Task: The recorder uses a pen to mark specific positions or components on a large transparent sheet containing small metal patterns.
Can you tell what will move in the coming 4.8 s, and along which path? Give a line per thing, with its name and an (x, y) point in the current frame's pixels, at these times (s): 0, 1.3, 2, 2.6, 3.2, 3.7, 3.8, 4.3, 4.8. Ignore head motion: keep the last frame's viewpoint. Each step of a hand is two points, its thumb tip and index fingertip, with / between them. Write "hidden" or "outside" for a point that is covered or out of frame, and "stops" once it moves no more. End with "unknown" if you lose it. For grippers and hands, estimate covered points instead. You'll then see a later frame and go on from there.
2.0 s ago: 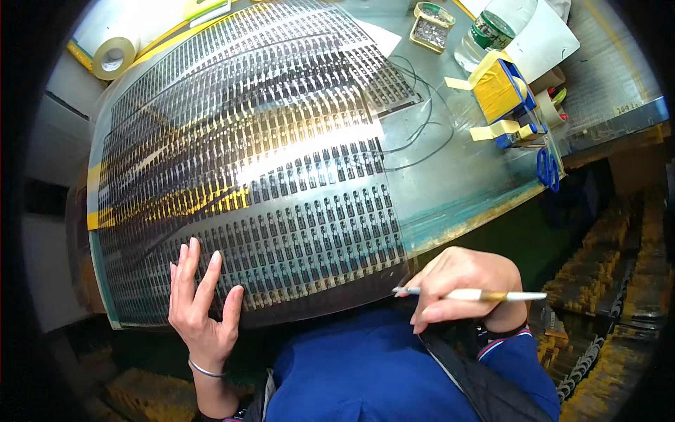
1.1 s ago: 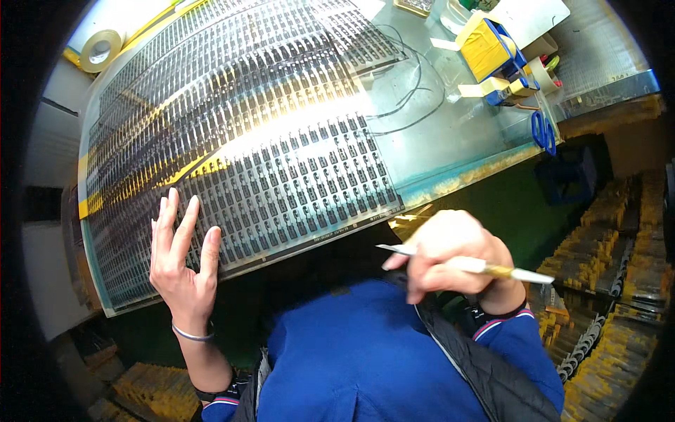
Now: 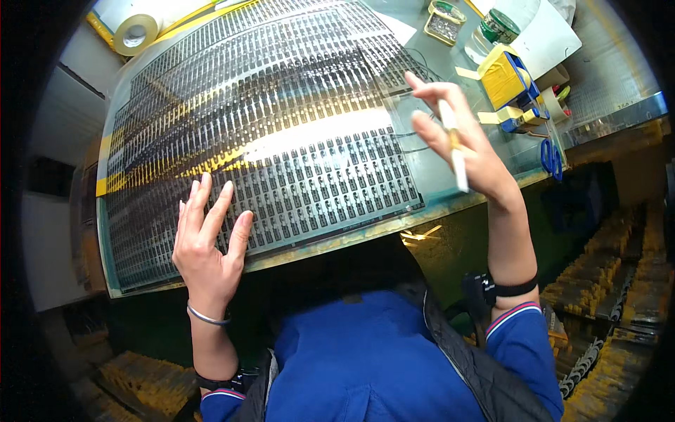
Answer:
white pen-like tool with yellow band: (454, 141) (497, 234) (387, 306) (468, 176) (359, 331) (418, 213) (399, 214) (391, 218) (389, 213)
large transparent patterned sheet: hidden (261, 122) (267, 118) (242, 138) (237, 150) (245, 145) stops
right hand: (422, 115)/(418, 97) (479, 249)/(464, 259) (344, 303)/(345, 276) (428, 158)/(424, 138) (325, 359)/(325, 344) (357, 200)/(338, 191) (338, 216)/(326, 205) (332, 227)/(335, 224) (330, 230)/(334, 227)

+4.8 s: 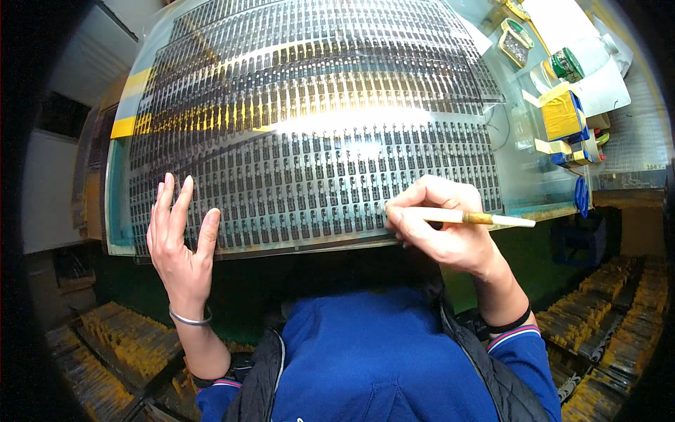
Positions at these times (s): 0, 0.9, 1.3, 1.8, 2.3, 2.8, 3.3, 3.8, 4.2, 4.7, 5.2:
white pen-like tool with yellow band: (457, 216) (456, 209) (524, 201) (438, 300) (459, 210) (397, 241) (341, 237) (471, 268) (482, 208) (485, 257) (418, 309)
large transparent patterned sheet: (304, 111) (305, 103) (306, 99) (300, 103) (284, 104) (272, 108) (267, 109) (290, 109) (303, 119) (310, 124) (313, 126)
right hand: (394, 221)/(396, 218) (432, 182)/(426, 152) (488, 152)/(460, 150) (380, 316)/(359, 294) (399, 202)/(393, 198) (337, 253)/(335, 249) (301, 218)/(296, 190) (436, 281)/(401, 260) (454, 166)/(449, 138) (432, 258)/(409, 248) (379, 303)/(361, 280)

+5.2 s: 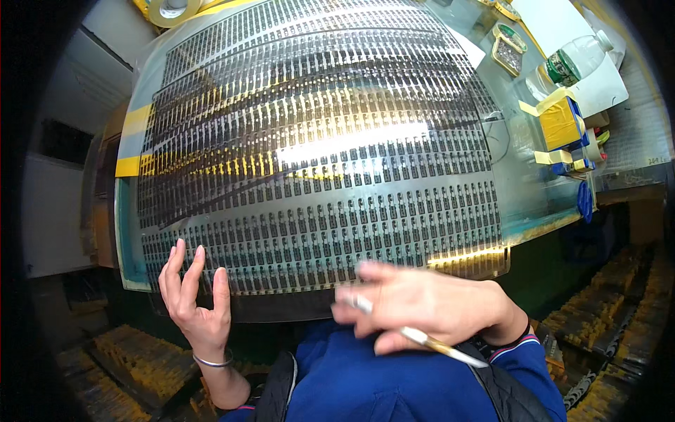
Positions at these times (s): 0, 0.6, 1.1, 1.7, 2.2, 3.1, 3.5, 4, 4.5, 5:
white pen-like tool with yellow band: (420, 337) (454, 229) (452, 233) (453, 240) (475, 205) (460, 336) (556, 221) (538, 230) (521, 214) (505, 218)
large transparent patterned sheet: (311, 160) (304, 160) (302, 160) (299, 159) (295, 158) (316, 138) (317, 130) (303, 134) (248, 129) (266, 132)
left hand: (216, 274)/(198, 249) (231, 272)/(224, 245) unknown
right hand: (383, 334)/(365, 313) (397, 221)/(392, 211) (394, 229)/(387, 222) (399, 234)/(390, 228) (437, 173)/(435, 151) (428, 331)/(411, 315) (543, 187)/(530, 174) (516, 202)/(518, 181) (500, 189)/(509, 177) (469, 190)/(483, 187)

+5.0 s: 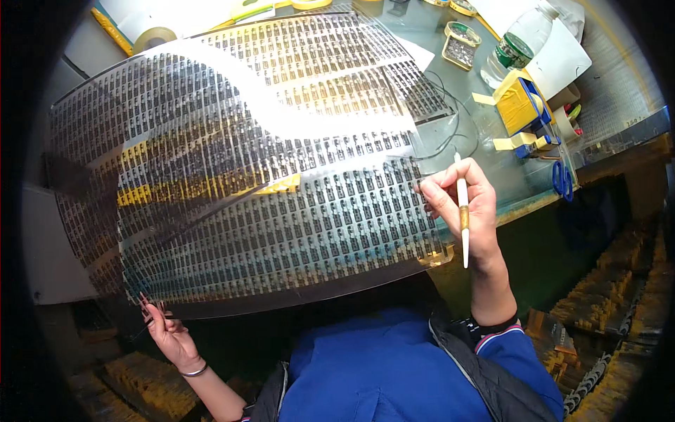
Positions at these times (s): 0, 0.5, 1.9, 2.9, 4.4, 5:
white pen-like tool with yellow band: (463, 209) (469, 215) (476, 216) (491, 208) (479, 186) (409, 247)
large transparent patterned sheet: (237, 158) (243, 156) (252, 158) (229, 173) (286, 161) (292, 185)
left hand: (145, 310)/(152, 306) (142, 308)/(148, 308) (145, 304)/(150, 301) (155, 307)/(158, 299) (157, 285)/(153, 261) (206, 282)/(189, 251)
right hand: (423, 187)/(437, 183) (428, 189)/(444, 186) (437, 186)/(453, 185) (456, 182)/(469, 182) (444, 156)/(454, 151) (377, 250)/(385, 219)

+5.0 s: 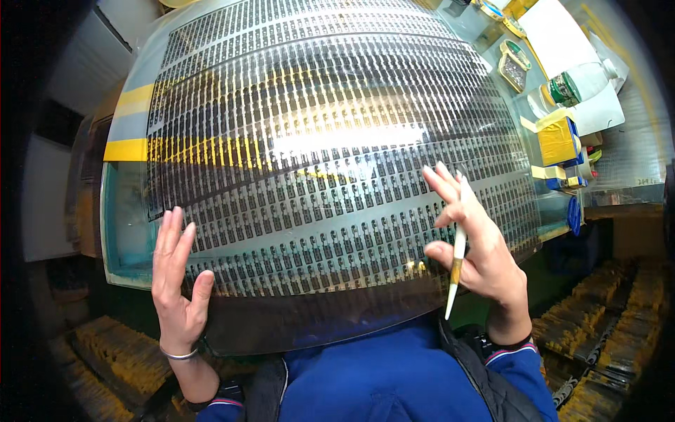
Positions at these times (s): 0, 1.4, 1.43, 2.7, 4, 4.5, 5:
white pen-like tool with yellow band: (458, 258) (461, 229) (460, 230) (451, 225) (448, 219) (492, 183) (490, 241)
left hand: (210, 269)/(192, 228) (207, 256)/(205, 230) (206, 256)/(205, 230) (206, 251)/(207, 228) (208, 250)/(206, 229) (207, 247)/(207, 225) (209, 241)/(209, 218)
right hand: (422, 256)/(438, 226) (403, 227)/(400, 221) (402, 226)/(399, 219) (388, 230)/(383, 224) (384, 232)/(380, 225) (463, 159)/(464, 139) (446, 204)/(434, 185)

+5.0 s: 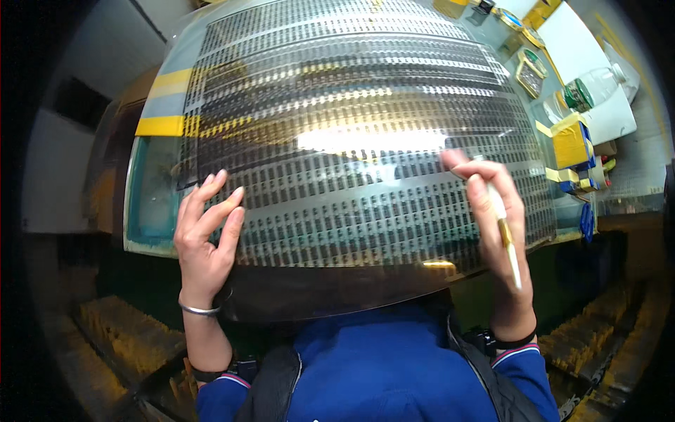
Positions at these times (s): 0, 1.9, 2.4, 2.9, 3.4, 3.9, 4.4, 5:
white pen-like tool with yellow band: (502, 225) (494, 232) (493, 235) (500, 224) (500, 226) (499, 214) (531, 198) (511, 204)
large transparent patterned sheet: (359, 156) hidden (378, 163) (378, 159) stops
right hand: (461, 187)/(451, 170) (443, 212)/(441, 209) (446, 229)/(443, 228) (451, 206)/(449, 204) (449, 223)/(448, 220) (484, 180)/(498, 153) (491, 181)/(481, 175) (471, 190)/(467, 184)

